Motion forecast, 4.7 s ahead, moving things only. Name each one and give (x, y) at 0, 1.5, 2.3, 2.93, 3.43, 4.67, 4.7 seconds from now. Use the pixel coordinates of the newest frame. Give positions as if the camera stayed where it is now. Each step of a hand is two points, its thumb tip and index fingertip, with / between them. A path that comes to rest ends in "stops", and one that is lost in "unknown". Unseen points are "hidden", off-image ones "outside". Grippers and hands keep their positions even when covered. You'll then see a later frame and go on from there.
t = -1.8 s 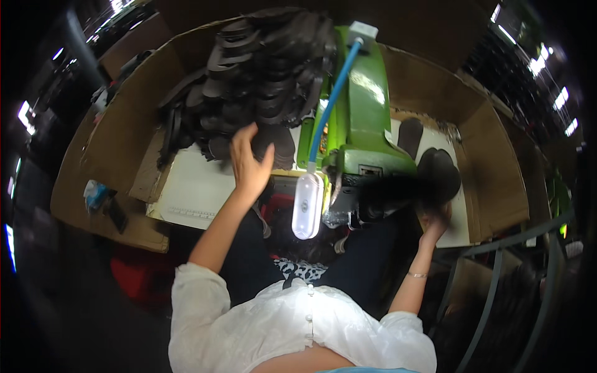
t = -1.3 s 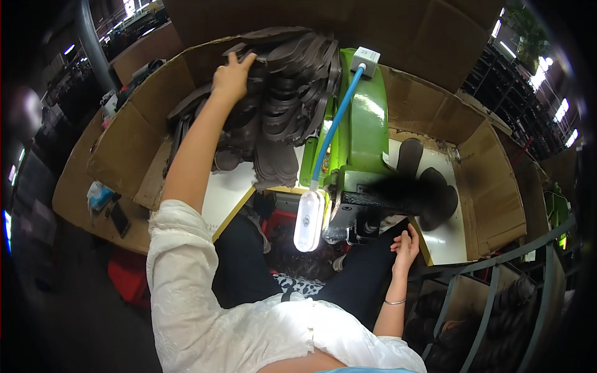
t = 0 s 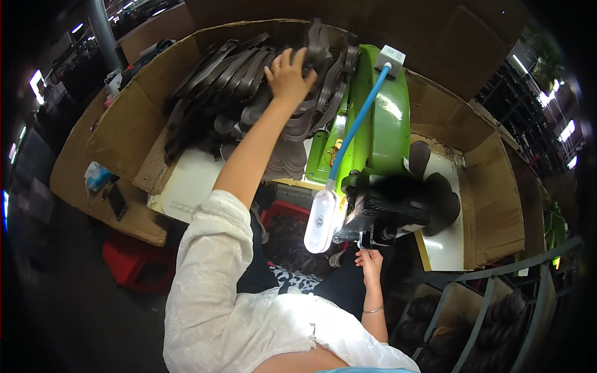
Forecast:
dark brown shoe sole: hidden (337, 274) (317, 262) (333, 274) (348, 265) (365, 268) (367, 265)
left hand: (312, 74)/(304, 50) (347, 258)/(347, 249) (269, 251)/(272, 243) (337, 253)/(337, 246) (306, 255)/(309, 249) (330, 262)/(331, 254) (330, 262)/(331, 253)
right hand: (362, 248)/(361, 246) (301, 300)/(299, 290) (361, 274)/(361, 252) (340, 265)/(337, 249) (408, 248)/(403, 236) (392, 278)/(394, 266) (397, 276)/(399, 263)

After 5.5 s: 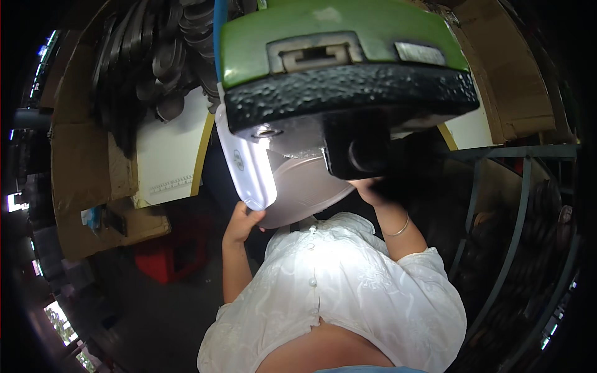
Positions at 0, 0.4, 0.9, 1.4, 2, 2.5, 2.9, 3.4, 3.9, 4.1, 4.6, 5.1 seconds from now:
dark brown shoe sole: (303, 188) (334, 162) (394, 17) hidden hidden hidden hidden hidden hidden hidden hidden hidden
dark brown shoe sole: hidden hidden hidden (157, 47) (286, 204) (354, 180) (351, 184) (346, 170) (315, 187) (330, 190) (333, 186) (351, 176)
left hand: (264, 209)/(269, 207) (324, 192)/(318, 170) (307, 196)/(302, 184) (178, 62)/(153, 68) (273, 233)/(270, 208) (362, 172)/(355, 156) (336, 175)/(337, 156) (289, 181)/(291, 165) (271, 210)/(274, 197) (319, 217)/(321, 198) (324, 167)/(325, 151) (344, 160)/(343, 148)
right hand: (337, 170)/(341, 131) (314, 171)/(352, 129) (380, 39)/(401, 23) (372, 51)/(380, 38) (347, 196)/(344, 163) (326, 214)/(323, 196) (381, 208)/(380, 199) (417, 138)/(413, 122) (331, 170)/(333, 148) (322, 169)/(322, 147) (351, 169)/(356, 137) (340, 203)/(336, 179)

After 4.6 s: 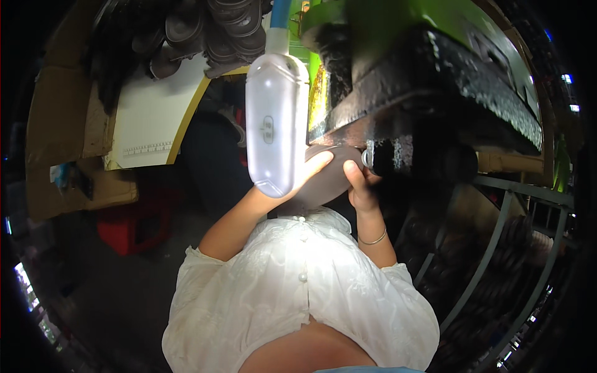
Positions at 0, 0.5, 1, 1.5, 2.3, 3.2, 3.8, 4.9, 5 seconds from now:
dark brown shoe sole: (322, 179) (342, 173) (343, 173) (295, 165) (471, 76) (468, 96) stops
dark brown shoe sole: hidden hidden hidden hidden hidden hidden outside (362, 176) (360, 170)
left hand: (319, 157)/(323, 141) (343, 155)/(343, 143) (298, 172)/(297, 153) (236, 176)/(235, 159) (301, 190)/(301, 179) (296, 167)/(295, 158) outside (314, 171)/(315, 157) (311, 170)/(310, 155)
right hand: (345, 165)/(355, 134) (324, 197)/(323, 173) (410, 172)/(408, 154) (328, 160)/(337, 138) (463, 111)/(465, 107) (417, 55)/(411, 56) (423, 109)/(409, 95) (411, 186)/(413, 167) (427, 167)/(431, 148)

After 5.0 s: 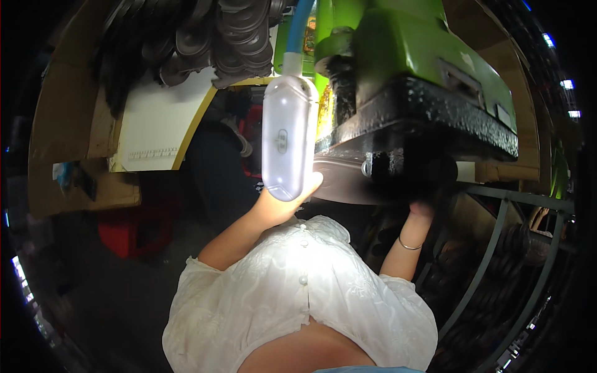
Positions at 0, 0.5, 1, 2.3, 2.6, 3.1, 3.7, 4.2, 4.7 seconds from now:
dark brown shoe sole: (359, 181) (291, 176) (329, 192) (321, 190) (373, 170) hidden hidden hidden (297, 176)
dark brown shoe sole: hidden hidden hidden hidden hidden outside outside outside (231, 66)
left hand: (313, 181)/(313, 166) (232, 171)/(239, 163) (335, 168)/(336, 159) (303, 221)/(304, 209) (307, 151)/(299, 133) (287, 33)/(249, 6) outside outside (270, 105)/(223, 86)
right hand: (423, 178)/(427, 160) (336, 173)/(344, 155) (337, 188)/(339, 161) (317, 173)/(321, 154) (431, 145)/(438, 135) (441, 134)/(450, 134) (440, 138)/(442, 137) (433, 144)/(441, 142) (292, 199)/(292, 190)

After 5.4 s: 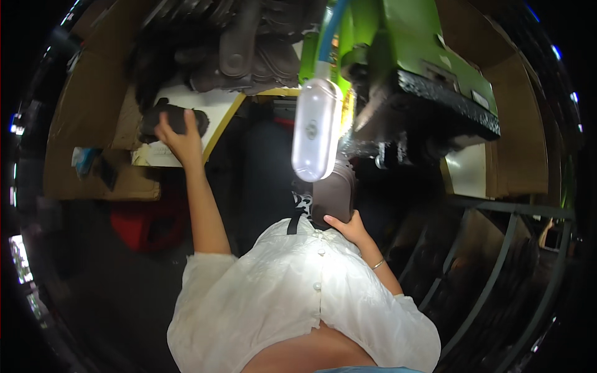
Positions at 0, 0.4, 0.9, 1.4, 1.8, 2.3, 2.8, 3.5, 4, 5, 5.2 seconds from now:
dark brown shoe sole: (333, 191) (350, 192) (367, 199) (324, 187) (340, 197) (377, 194) (330, 181) (356, 191) (364, 188) (313, 188) (341, 201)
left hand: (192, 116)/(169, 121) (362, 181)/(359, 173) (334, 187)/(336, 174) (264, 189)/(268, 177) (332, 199)/(332, 179) (345, 179)/(348, 172) (270, 166)/(274, 155) (330, 212)/(328, 204) (324, 173)/(322, 165) (267, 188)/(266, 188) (331, 229)/(327, 223)
right hand: (327, 219)/(328, 213) (306, 226)/(304, 210) (408, 225)/(408, 196) (377, 190)/(372, 167) (336, 178)/(341, 150) (423, 198)/(420, 185) (411, 176)/(397, 155) (372, 169)/(377, 150) (452, 171)/(437, 152) (347, 175)/(358, 142) (342, 165)/(349, 149)

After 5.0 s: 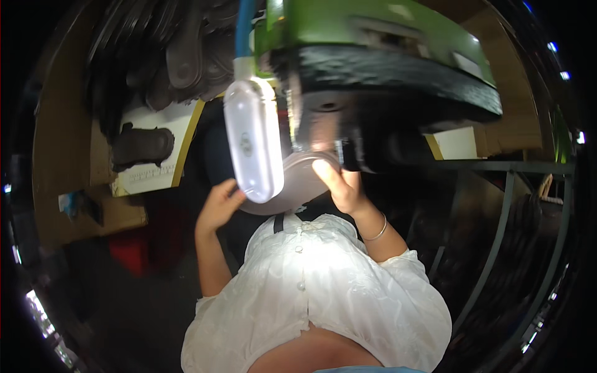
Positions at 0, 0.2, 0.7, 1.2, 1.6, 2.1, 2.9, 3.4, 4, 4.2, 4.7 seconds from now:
dark brown shoe sole: (291, 184) (323, 191) hidden hidden hidden hidden hidden hidden hidden hidden hidden
dark brown shoe sole: (143, 146) (143, 146) (143, 146) (204, 146) (306, 185) (339, 189) (294, 179) (328, 189) (343, 177) (324, 175) (291, 180)
left hand: (245, 191)/(245, 191) (320, 219)/(316, 213) (217, 148)/(201, 135) (229, 172)/(215, 165) (312, 198)/(299, 158) (321, 172)/(321, 157) (227, 181)/(231, 170) (331, 178)/(326, 163) (302, 178)/(300, 164) (277, 184)/(275, 168) (243, 196)/(243, 180)
right hand: (321, 166)/(328, 127) (313, 156)/(319, 137) (415, 89)/(424, 83) (313, 168)/(319, 138) (331, 189)/(323, 174) (364, 210)/(364, 200) (340, 167)/(337, 149) (324, 163)/(326, 138) (408, 179)/(403, 160) (399, 160)/(392, 138) (323, 170)/(321, 149)

